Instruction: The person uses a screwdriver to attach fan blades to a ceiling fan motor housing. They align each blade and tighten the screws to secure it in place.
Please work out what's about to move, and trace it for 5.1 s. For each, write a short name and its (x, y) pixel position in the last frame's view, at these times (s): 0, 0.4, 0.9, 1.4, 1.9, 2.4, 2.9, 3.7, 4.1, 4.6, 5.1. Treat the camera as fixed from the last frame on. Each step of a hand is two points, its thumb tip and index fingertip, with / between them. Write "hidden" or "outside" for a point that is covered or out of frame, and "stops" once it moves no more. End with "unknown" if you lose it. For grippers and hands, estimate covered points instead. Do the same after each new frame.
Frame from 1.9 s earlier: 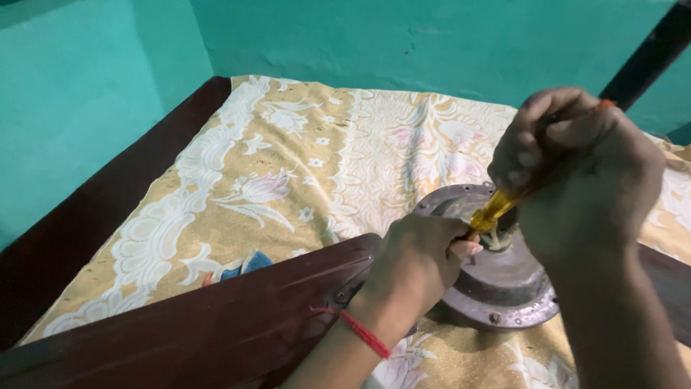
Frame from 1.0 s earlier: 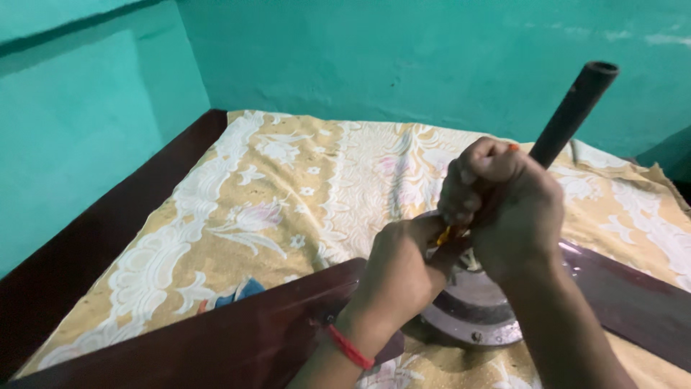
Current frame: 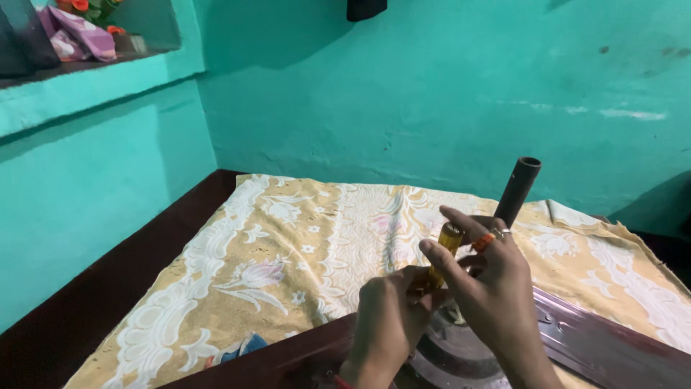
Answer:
yellow-handled screwdriver: (441, 265) (435, 262) (443, 278) (450, 256) (436, 263) (437, 267) (438, 283) (443, 266) (438, 267) (439, 258) (445, 260)
left hand: (434, 291)/(440, 280) (422, 297)/(436, 269) (444, 297)/(444, 282) (447, 292)/(447, 285) (437, 287)/(446, 284) (430, 298)/(428, 293) (448, 309)/(444, 297) (402, 272)/(429, 272) (434, 305)/(438, 292) (429, 295)/(431, 274) (432, 294)/(423, 287)
right hand: (429, 248)/(447, 212) (439, 247)/(452, 216) (435, 243)/(442, 221) (435, 244)/(460, 200) (428, 265)/(445, 231) (424, 272)/(448, 215) (442, 270)/(444, 215) (427, 267)/(460, 226) (433, 268)/(437, 250) (438, 263)/(454, 231) (430, 260)/(448, 233)

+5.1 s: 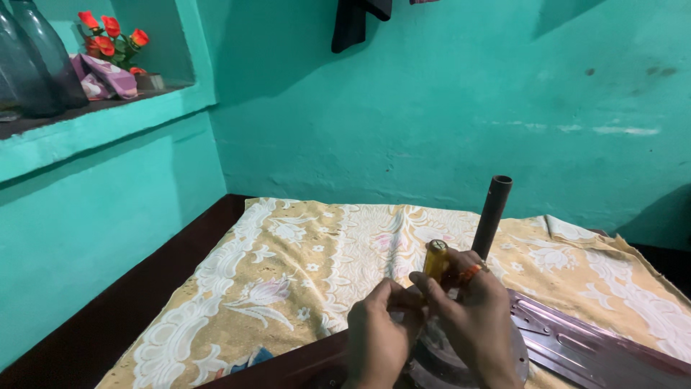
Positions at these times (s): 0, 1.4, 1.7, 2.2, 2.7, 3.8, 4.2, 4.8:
yellow-handled screwdriver: (431, 276) (437, 280) (439, 274) (446, 280) (444, 269) (425, 267) (416, 277) (426, 272)
left hand: (421, 308)/(413, 301) (429, 319)/(424, 296) (440, 312)/(437, 290) (442, 309)/(440, 299) (430, 309)/(431, 298) (425, 306)/(422, 297) (416, 300)/(412, 285) (422, 315)/(427, 293)
right hand: (417, 276)/(434, 251) (437, 279)/(455, 235) (439, 278)/(454, 232) (445, 275)/(460, 229) (431, 268)/(459, 222) (419, 280)/(440, 239) (421, 288)/(427, 256) (429, 278)/(434, 255)

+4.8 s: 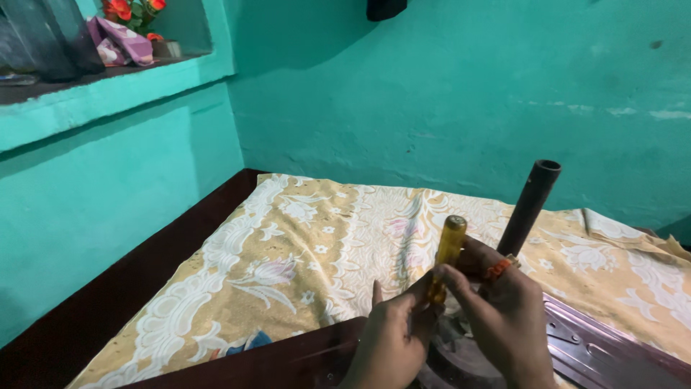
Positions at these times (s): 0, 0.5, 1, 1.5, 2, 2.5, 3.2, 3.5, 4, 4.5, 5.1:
left hand: (435, 314)/(442, 288) (445, 311)/(437, 282) (442, 314)/(429, 292) (438, 307)/(425, 296) (437, 308)/(441, 290) (439, 307)/(438, 288) (437, 308)/(434, 286) (439, 308)/(436, 287) (439, 308)/(437, 285) (439, 307)/(435, 286) (445, 298)/(443, 284)
right hand: (446, 273)/(453, 247) (441, 278)/(450, 260) (433, 276)/(443, 264) (442, 271)/(443, 258) (442, 271)/(466, 236) (438, 273)/(460, 237) (436, 273)/(457, 237) (437, 272)/(452, 237) (438, 272)/(458, 235) (441, 274)/(460, 238) (459, 269)/(473, 225)

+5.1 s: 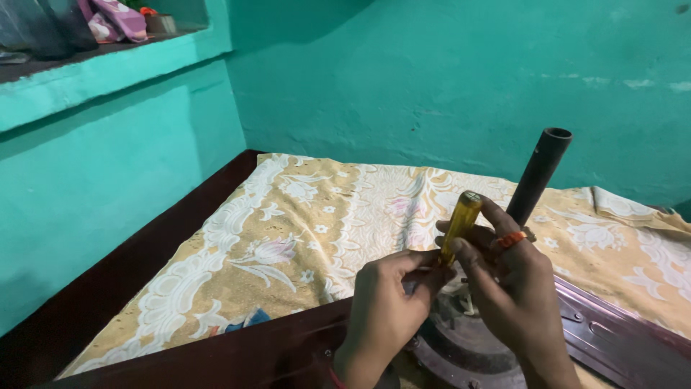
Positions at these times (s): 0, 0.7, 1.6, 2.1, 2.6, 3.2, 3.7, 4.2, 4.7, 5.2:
yellow-handled screwdriver: (452, 240) (451, 239) (436, 248) (446, 244) (448, 240) (451, 241) (452, 243) (455, 244) (446, 242) (452, 242)
left hand: (446, 274)/(444, 261) (443, 285)/(447, 264) (435, 280)/(420, 272) (439, 282)/(427, 264) (441, 280)/(443, 259) (444, 282)/(447, 267) (439, 286)/(442, 278) (439, 292)/(434, 265) (412, 275)/(436, 277) (442, 305)/(439, 294)
right hand: (461, 245)/(476, 200) (445, 255)/(468, 203) (427, 262)/(442, 217) (434, 257)/(459, 208) (443, 250)/(463, 208) (449, 253)/(461, 216) (450, 253)/(463, 219) (441, 249)/(459, 222) (430, 247)/(458, 205) (441, 253)/(445, 227)

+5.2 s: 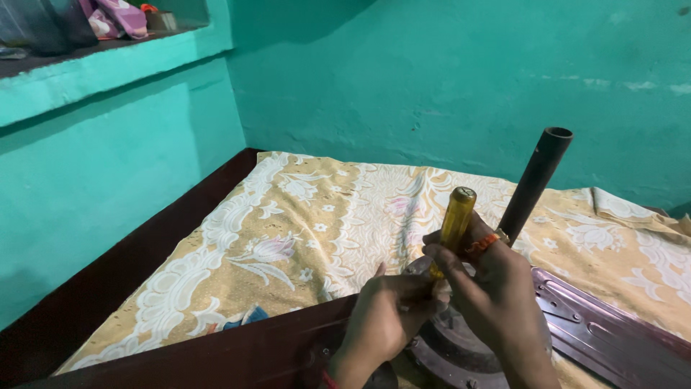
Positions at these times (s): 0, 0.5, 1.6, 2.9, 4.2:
yellow-handled screwdriver: (448, 241) (438, 248) (349, 247) (413, 234) (410, 239)
left hand: (438, 304)/(435, 293) (445, 309)/(431, 300) (382, 296)/(381, 284) (406, 266)/(400, 257) (403, 263)/(402, 255)
right hand: (437, 252)/(441, 226) (435, 246)/(455, 204) (421, 338)/(422, 316) (401, 293)/(416, 293) (415, 286)/(423, 268)

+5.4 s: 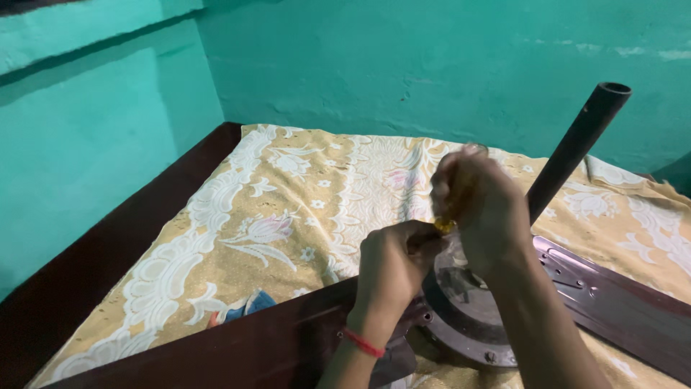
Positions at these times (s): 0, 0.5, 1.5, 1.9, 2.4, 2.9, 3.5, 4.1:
yellow-handled screwdriver: (446, 221) (444, 223) (446, 228) (451, 236) (459, 225) (438, 233) (444, 228) (437, 229)
dark maroon fan blade: (221, 348) (221, 348) (237, 369) (240, 373) (255, 366) stops
left hand: (443, 238)/(437, 235) (442, 245)/(440, 230) (440, 254)/(439, 250) (446, 261)/(440, 256) (455, 253)/(441, 245) (441, 246)/(440, 237) (457, 250)/(448, 238) (456, 242)/(451, 231)
right hand: (468, 148)/(452, 172) (455, 136)/(471, 164) (462, 146)/(450, 154) (480, 158)/(470, 165) (494, 142)/(477, 158) (451, 155)/(470, 189) (463, 146)/(487, 176) (447, 140)/(470, 177)

